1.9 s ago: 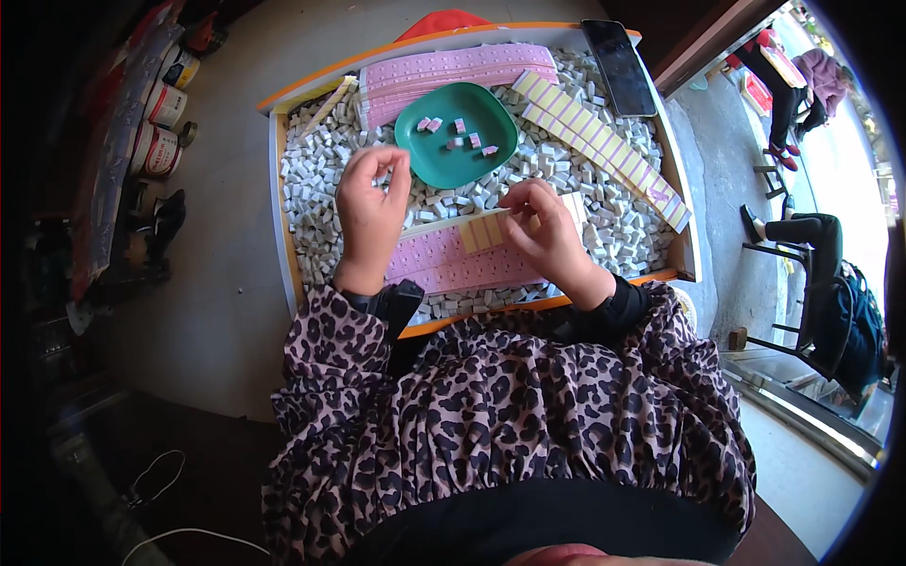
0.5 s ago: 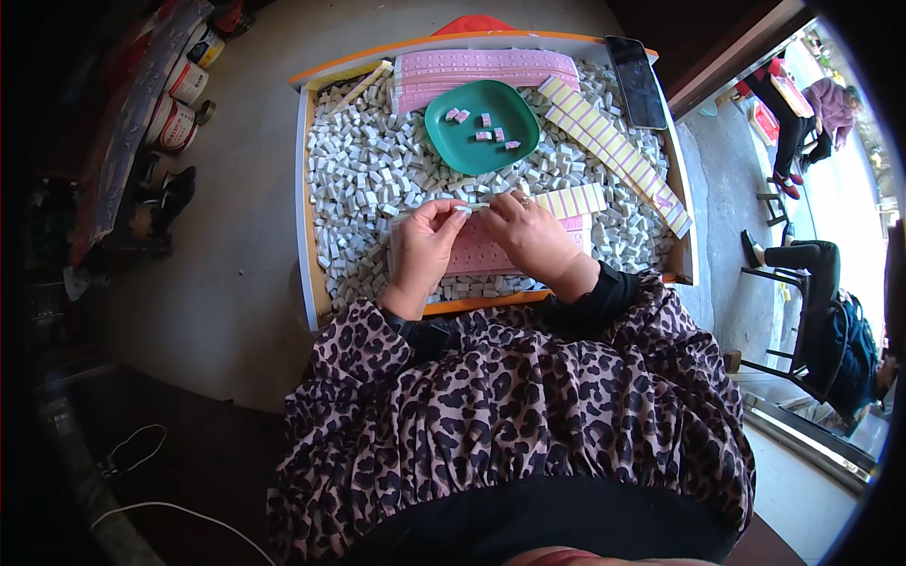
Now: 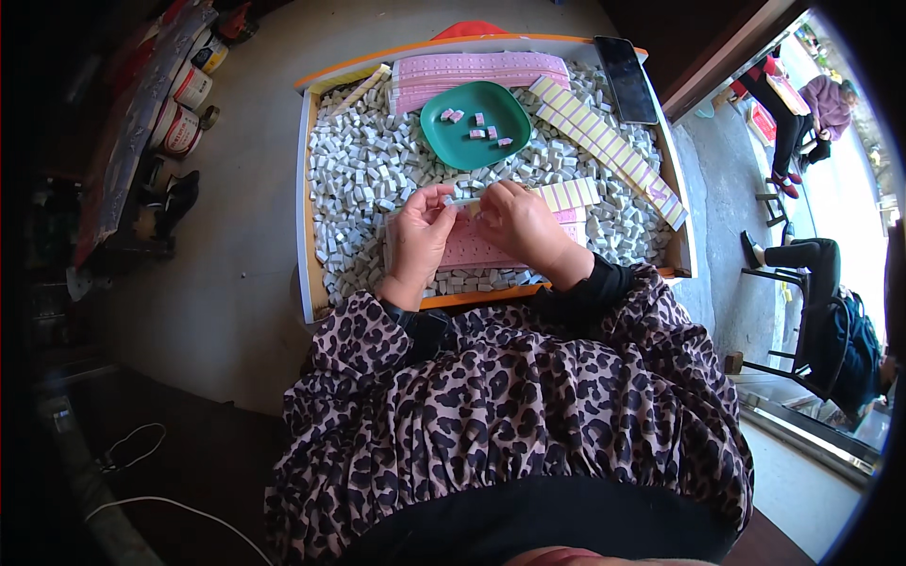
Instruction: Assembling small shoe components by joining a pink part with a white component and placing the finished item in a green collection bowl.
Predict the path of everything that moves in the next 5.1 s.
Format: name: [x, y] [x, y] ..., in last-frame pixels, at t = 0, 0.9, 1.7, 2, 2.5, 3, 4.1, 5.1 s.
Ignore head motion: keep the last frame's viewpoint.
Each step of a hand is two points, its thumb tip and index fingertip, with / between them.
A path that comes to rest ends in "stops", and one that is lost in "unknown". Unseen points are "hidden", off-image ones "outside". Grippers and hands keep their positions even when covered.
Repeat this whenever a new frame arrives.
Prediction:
small white component: [447, 201] [451, 204] [467, 199] [467, 198] [466, 199] [470, 192] [436, 121] [436, 121]
small white component: hidden hidden hidden hidden hidden hidden [419, 197] [461, 210]
left hand: [451, 204]/[453, 192] [454, 211]/[457, 196] [464, 211]/[475, 193] [467, 210]/[475, 194] [476, 207]/[483, 178] [468, 206]/[466, 196] [425, 191]/[416, 188] [458, 216]/[464, 200]
right hand: [483, 219]/[488, 209] [486, 213]/[490, 207] [485, 209]/[499, 201] [484, 213]/[496, 204] [472, 216]/[487, 204] [482, 211]/[485, 199] [497, 208]/[499, 194] [498, 225]/[490, 214]

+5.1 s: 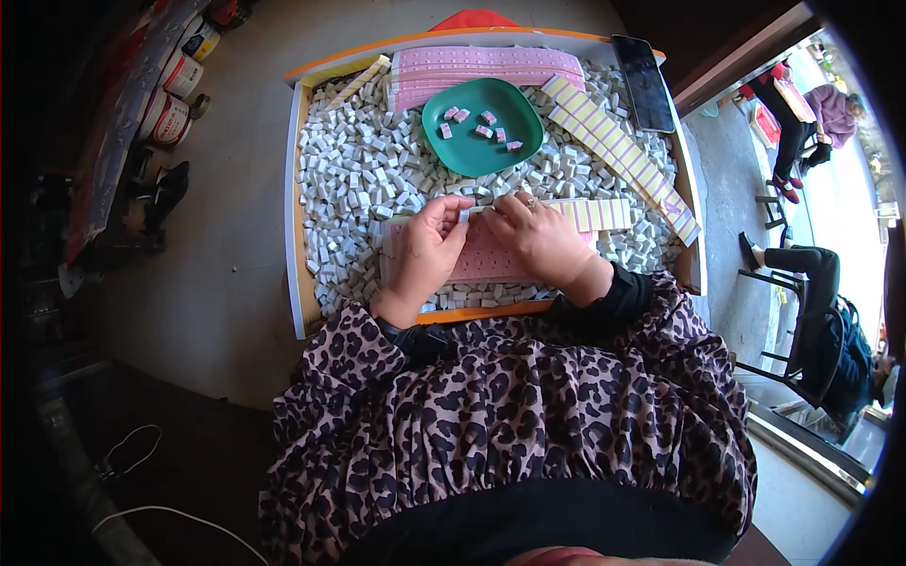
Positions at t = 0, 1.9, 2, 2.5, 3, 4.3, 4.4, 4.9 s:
small white component: [464, 214] [472, 204] [466, 173] [481, 143] stops
small white component: hidden hidden hidden hidden [404, 178] [453, 202] [453, 204] [462, 207]
left hand: [461, 222]/[468, 205] [477, 212]/[483, 180] [479, 179]/[484, 148] [395, 178]/[390, 172] [404, 184]/[402, 172] [451, 202]/[460, 190] [450, 203]/[458, 191] [457, 209]/[464, 193]
right hand: [505, 234]/[496, 221] [490, 221]/[496, 200] [503, 212]/[508, 188] [513, 211]/[516, 191] [483, 220]/[479, 205] [478, 216]/[500, 210] stops

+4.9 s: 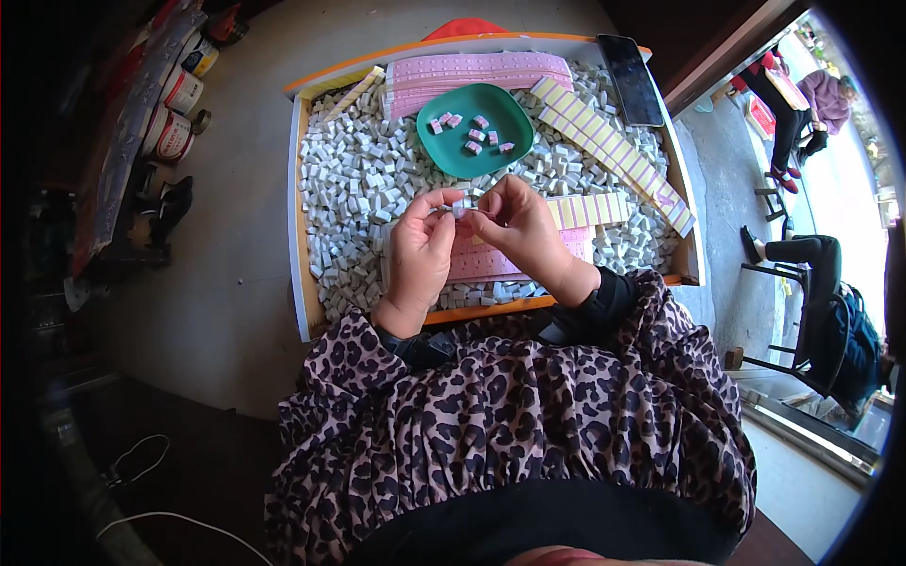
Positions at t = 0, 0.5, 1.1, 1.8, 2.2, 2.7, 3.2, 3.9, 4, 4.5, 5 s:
small white component: [457, 209] [460, 209] [457, 218] [440, 142] stops
small white component: hidden hidden hidden hidden [388, 187] [443, 216] [452, 217] [462, 216] [464, 220] [459, 217] [460, 129]
left hand: [452, 211]/[458, 195] [455, 215]/[459, 197] [461, 226]/[465, 191] [384, 191]/[378, 182] [393, 194]/[387, 180] [442, 222]/[443, 208] [447, 221]/[455, 204] [454, 221]/[460, 199] [453, 222]/[460, 193] [466, 223]/[467, 184] [402, 174]/[398, 163]
right hand: [468, 217]/[493, 211] [466, 218]/[490, 212] [470, 229]/[476, 216] [506, 211]/[509, 194] [481, 225]/[480, 210] [473, 235]/[471, 225] [481, 227]/[500, 216] [464, 225]/[487, 218] [463, 230]/[483, 217] [475, 233]/[478, 212] [501, 218]/[503, 196]

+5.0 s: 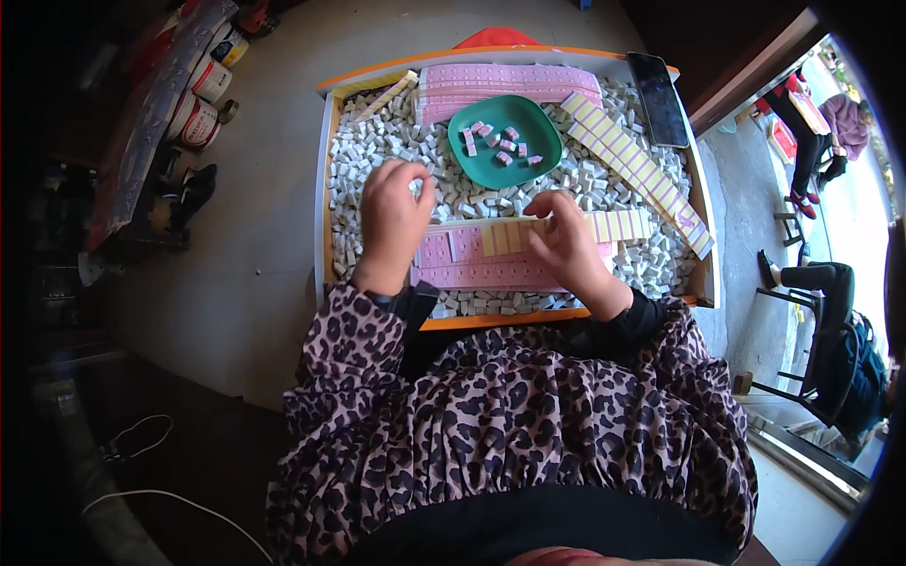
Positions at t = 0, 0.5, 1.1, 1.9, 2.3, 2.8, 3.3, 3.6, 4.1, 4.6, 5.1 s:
yellow label backing strip: [583, 229] [558, 231] [554, 229] [567, 230] [567, 230] [567, 230] [567, 230] [567, 230] [567, 230] [578, 226] [567, 228]
small white component: hidden [413, 199] [458, 230] [455, 228] [457, 231] [475, 227] [477, 225] [479, 231] [476, 227] hidden hidden
left hand: [431, 180]/[428, 169] [410, 205]/[407, 194] [459, 234]/[461, 222] [455, 234]/[459, 221] [455, 235]/[460, 221] [470, 230]/[478, 212] [475, 234]/[480, 215] [474, 235]/[479, 206] [471, 234]/[471, 215] [468, 202]/[472, 192] [458, 169]/[450, 156]
right hand: [526, 230]/[530, 208] [478, 237]/[477, 225] [490, 257]/[478, 241] [504, 254]/[508, 241] [509, 239]/[520, 233] [490, 233]/[509, 225] [486, 234]/[504, 225] [483, 238]/[500, 226] [489, 243]/[486, 221] [515, 237]/[515, 220] [498, 243]/[497, 221]

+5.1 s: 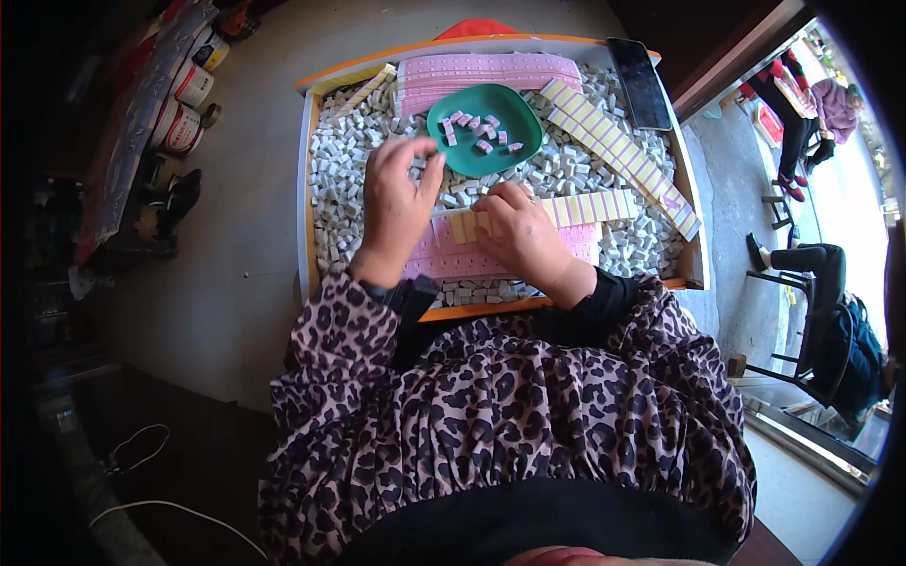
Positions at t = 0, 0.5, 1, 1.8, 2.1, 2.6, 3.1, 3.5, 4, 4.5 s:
small white component: hidden hidden hidden hidden [389, 179] [462, 210] [459, 212] [459, 211] [458, 212] [465, 209]
small pink label: hidden hidden hidden [477, 205] [477, 202] [459, 169] [463, 218] [462, 212] [458, 212] [465, 209]
left hand: [438, 159]/[429, 146] [427, 223]/[425, 218] [425, 216]/[418, 217] [386, 194]/[380, 188] [395, 182]/[388, 174] [459, 216]/[466, 201] [451, 217]/[459, 195] [456, 218]/[461, 198] [451, 217]/[454, 180] [459, 227]/[463, 186]
right hand: [481, 231]/[480, 210] [456, 236]/[446, 219] [487, 260]/[481, 245] [493, 225]/[499, 207] [495, 225]/[500, 207] [466, 218]/[477, 184] [472, 224]/[498, 218] [468, 222]/[498, 217] [469, 218]/[488, 209] [468, 228]/[481, 210]

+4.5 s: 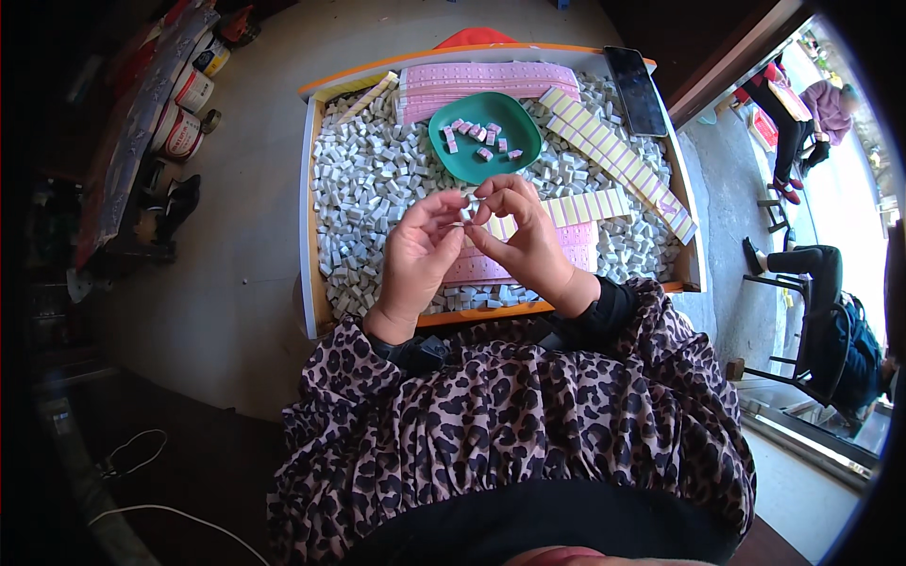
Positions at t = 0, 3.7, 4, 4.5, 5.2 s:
pink label strip: [421, 242] [421, 242] [421, 242] [507, 236] [525, 232]
left hand: [460, 232]/[464, 192] [250, 540]/[180, 507] [303, 544]/[238, 552] [496, 260]/[506, 235] [512, 231]/[512, 217]
right hand: [468, 233]/[482, 216] [706, 507]/[723, 493] [564, 228]/[568, 205] [548, 243]/[554, 218] [554, 236]/[555, 213]

